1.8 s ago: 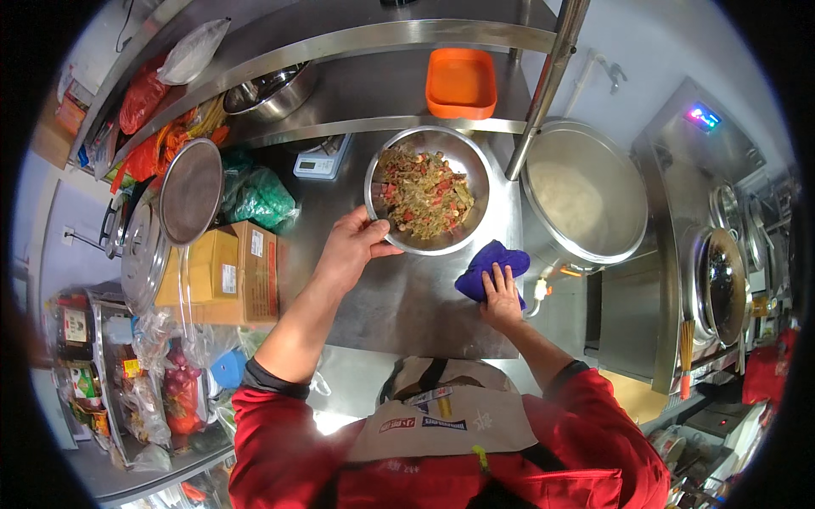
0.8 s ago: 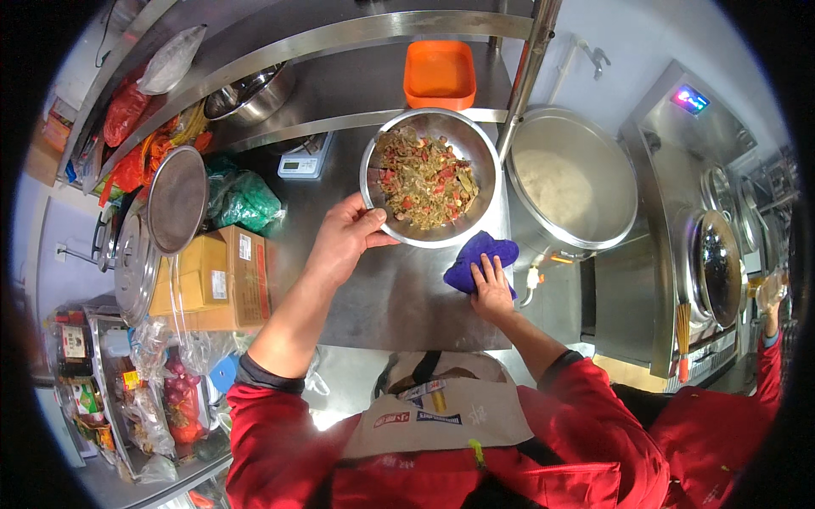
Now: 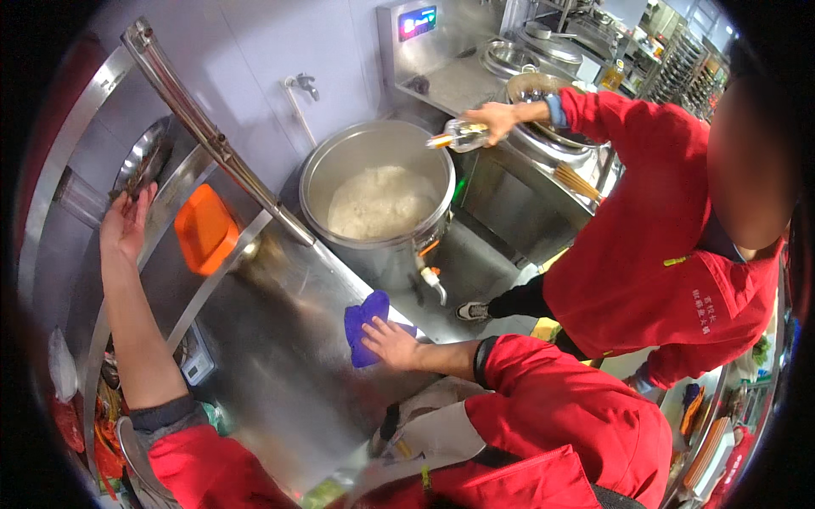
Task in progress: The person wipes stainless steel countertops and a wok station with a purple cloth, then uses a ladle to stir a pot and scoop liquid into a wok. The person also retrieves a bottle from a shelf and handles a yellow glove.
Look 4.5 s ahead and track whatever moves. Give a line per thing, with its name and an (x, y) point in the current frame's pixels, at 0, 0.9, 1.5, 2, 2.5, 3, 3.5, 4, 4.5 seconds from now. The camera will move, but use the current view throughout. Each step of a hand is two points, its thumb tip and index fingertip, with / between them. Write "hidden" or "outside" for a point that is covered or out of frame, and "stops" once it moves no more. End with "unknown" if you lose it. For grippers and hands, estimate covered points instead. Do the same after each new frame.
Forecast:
purple cloth: (372, 327) (348, 297) (244, 320) (375, 295) (380, 343) (227, 322) (323, 339) (290, 282) (297, 335)
small digital scale: (195, 358) (195, 358) (195, 358) (195, 358) (195, 358) (195, 358) (207, 357) (209, 361) (212, 349)
left hand: (126, 191)/(133, 193) (324, 470)/(328, 463) (338, 499)/(342, 492) (323, 492)/(329, 483) (332, 508)/(336, 499) (340, 497)/(343, 490) (208, 376)/(197, 376) (201, 378)/(194, 374) (211, 371)/(202, 371)
right hand: (383, 354)/(364, 338) (350, 326)/(343, 297) (250, 337)/(237, 321) (376, 319)/(377, 294) (383, 367)/(381, 341) (233, 343)/(220, 325) (341, 363)/(318, 344) (286, 308)/(279, 282) (308, 365)/(289, 342)

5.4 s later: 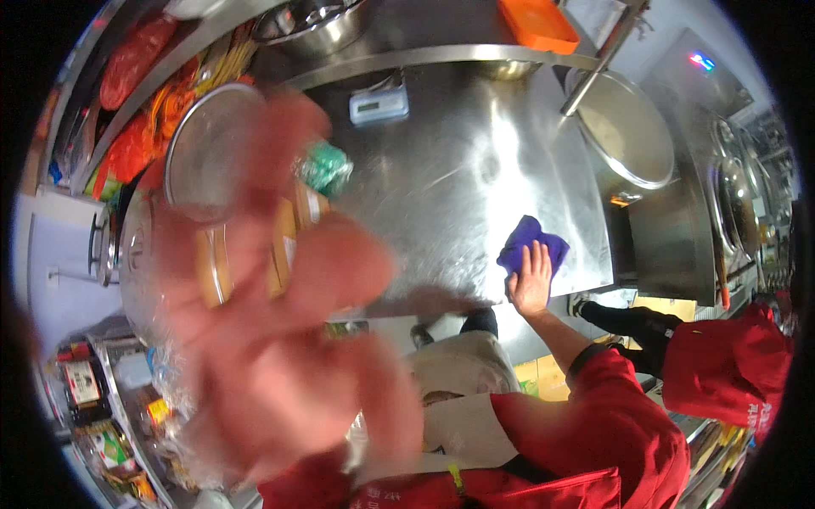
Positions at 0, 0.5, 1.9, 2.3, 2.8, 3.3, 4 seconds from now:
purple cloth: (531, 248) (414, 243) (350, 123) (352, 127) (476, 149) (424, 254) (525, 218)
mesh strainer with wire handle: (214, 146) (214, 146) (214, 146) (214, 146) (221, 156) (205, 159) (210, 168)
left hand: (186, 412)/(207, 182) outside/(107, 423) (385, 329)/(386, 301) (273, 372)/(242, 356) (251, 315)/(232, 312) (247, 336)/(234, 335) (271, 317)/(252, 314)
right hand: (514, 276)/(528, 247) (416, 278)/(404, 248) (352, 118)/(351, 114) (357, 126)/(351, 118) (477, 178)/(476, 155) (438, 279)/(425, 257) (529, 235)/(530, 214)

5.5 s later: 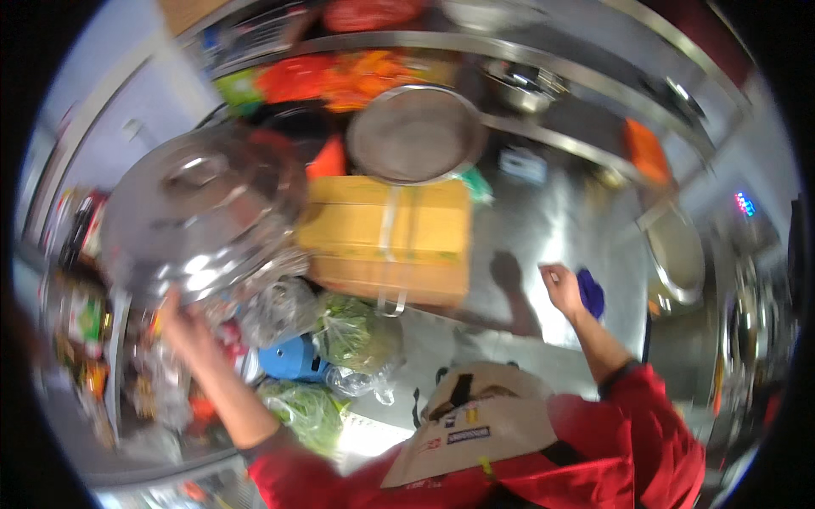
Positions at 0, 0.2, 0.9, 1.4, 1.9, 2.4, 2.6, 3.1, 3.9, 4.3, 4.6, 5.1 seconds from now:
purple cloth: (588, 294) (581, 284) (640, 336) (645, 386) (626, 267) (553, 123) (597, 140) (512, 116) (478, 113) (517, 93) (570, 121) (627, 251)
large steel pot lid: (201, 206) (200, 195) (637, 292) (597, 271) (590, 279) stops
mesh strainer with wire handle: (415, 135) (415, 135) (415, 135) (415, 135) (415, 135) (415, 135) (415, 135) (420, 135) (361, 147) (368, 142) (411, 121) (563, 168)
deep steel mixing bowl: (522, 87) (522, 87) (522, 87) (522, 87) (522, 87) (522, 87) (522, 87) (522, 87) (522, 87) (497, 78) (550, 99) (620, 223)
left hand: (172, 295)/(170, 288) (144, 337)/(136, 320) (537, 348)/(536, 327) (550, 317)/(549, 314) (522, 324)/(523, 318) (396, 290)/(397, 264) (339, 289)/(339, 269) (392, 289)/(363, 253) (349, 340)/(337, 328) (349, 329)/(333, 317) (358, 306)/(347, 287) (440, 305)/(443, 275)
right hand: (546, 275)/(544, 267) (572, 295)/(578, 276) (625, 342)/(635, 335) (652, 378)/(648, 372) (627, 253)/(618, 248) (551, 146)/(558, 125) (585, 161)/(596, 142) (516, 140)/(507, 122) (483, 130)/(472, 106) (514, 99)/(525, 82) (567, 124)/(572, 107) (627, 260)/(627, 236)

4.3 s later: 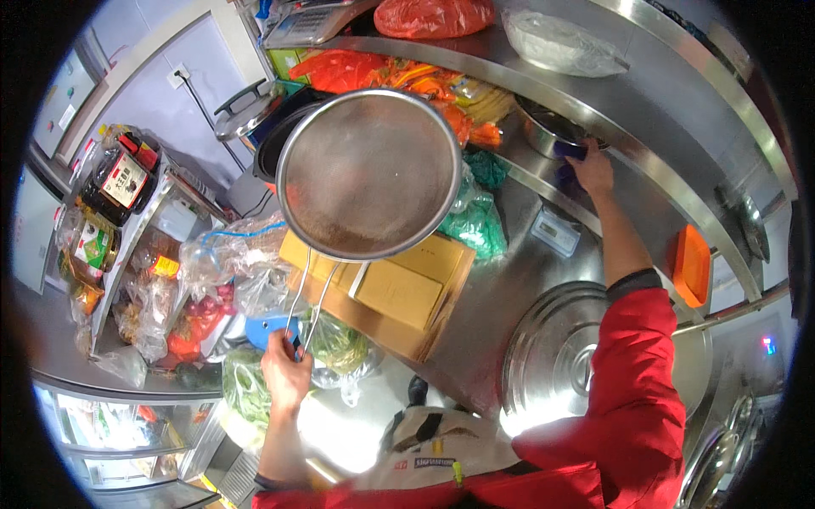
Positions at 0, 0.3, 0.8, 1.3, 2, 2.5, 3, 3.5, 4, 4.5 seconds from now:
purple cloth: (569, 155) (615, 208) (611, 381) (564, 366) (564, 361) (590, 408) (563, 428) (588, 453) (574, 491) outside
mesh strainer with wire handle: (369, 176) (423, 165) (585, 268) (567, 302) (569, 299) (599, 319) (592, 312) (587, 300) (601, 324) (601, 324)
deep steel mixing bowl: (554, 130) (606, 174) (624, 345) (560, 294) hidden hidden hidden (589, 338) stops
left hand: (299, 353)/(288, 337) (310, 339)/(304, 319) (387, 368)/(397, 344) (425, 400)/(424, 380) (450, 396)/(445, 375) (489, 392)/(487, 374) (476, 377)/(476, 354) (475, 360)/(490, 326) (553, 489)/(569, 479) outside
right hand: (567, 159)/(586, 143) (615, 209)/(628, 190) (613, 386)/(625, 364) (563, 370)/(572, 348) (570, 373)/(579, 354) (589, 417)/(609, 395) (561, 433)/(578, 423) (573, 458)/(590, 457) (575, 495)/(579, 490) outside

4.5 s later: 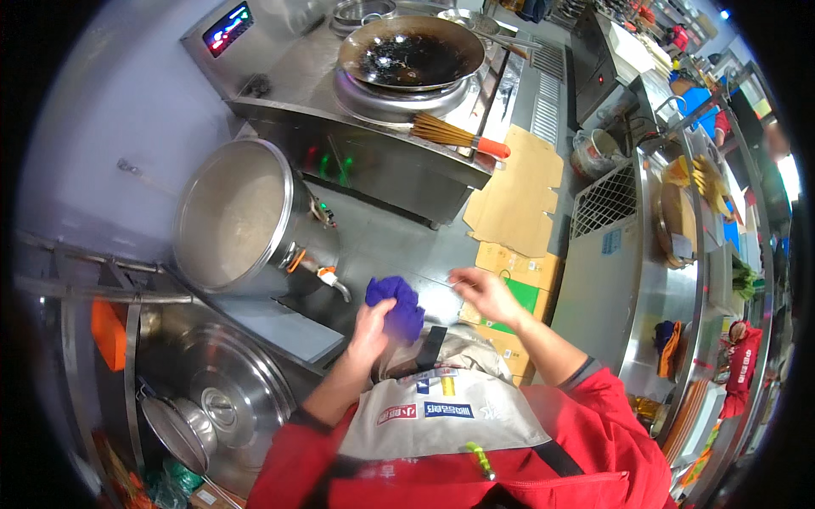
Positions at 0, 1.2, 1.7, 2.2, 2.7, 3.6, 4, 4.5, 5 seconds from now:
purple cloth: (396, 307) (340, 125) (259, 111) (336, 140) (544, 154) (483, 145) (539, 141) (510, 124) (523, 89)
left hand: (393, 302)/(397, 287) (380, 263)/(380, 260) (383, 319)/(381, 317) (385, 234)/(390, 213) (495, 164)/(503, 149) (477, 175)/(483, 160) (501, 134)/(495, 126) (494, 134)/(491, 136) (499, 127)/(498, 131)
right hand: (454, 290)/(449, 281) (337, 134)/(337, 121) (264, 117)/(261, 109) (345, 132)/(339, 124) (554, 150)/(548, 145) (497, 164)/(485, 151) (541, 139)/(537, 133) (523, 136)/(511, 125) (534, 100)/(525, 88)

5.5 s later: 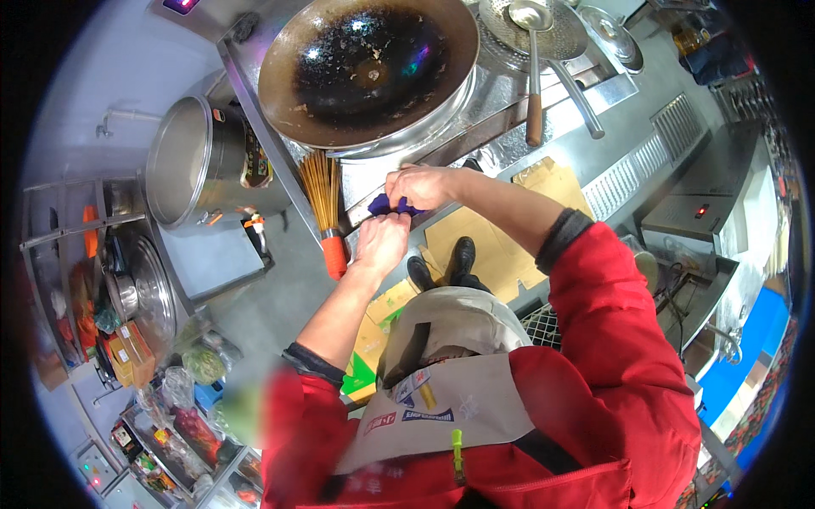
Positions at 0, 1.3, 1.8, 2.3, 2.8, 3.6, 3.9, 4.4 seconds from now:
purple cloth: (392, 206) (478, 169) (462, 208) (389, 255) (445, 225) (508, 208) (504, 230) (357, 220)
flat steel bracket: (439, 191) (415, 202) (410, 206) (408, 205) (415, 204) (406, 208) (383, 204) (369, 164)
left hand: (399, 228)/(398, 228) (370, 240)/(364, 245) (368, 237)/(363, 242) (371, 237)/(366, 238) (374, 237)/(370, 236) (360, 226)/(350, 228) (332, 240)/(335, 251) (324, 241)/(318, 258)
right hand: (415, 205)/(400, 211) (475, 162)/(455, 152) (460, 200)/(462, 186) (397, 274)/(380, 250) (447, 246)/(436, 221) (510, 200)/(509, 188) (526, 218)/(512, 213) (396, 250)/(358, 226)

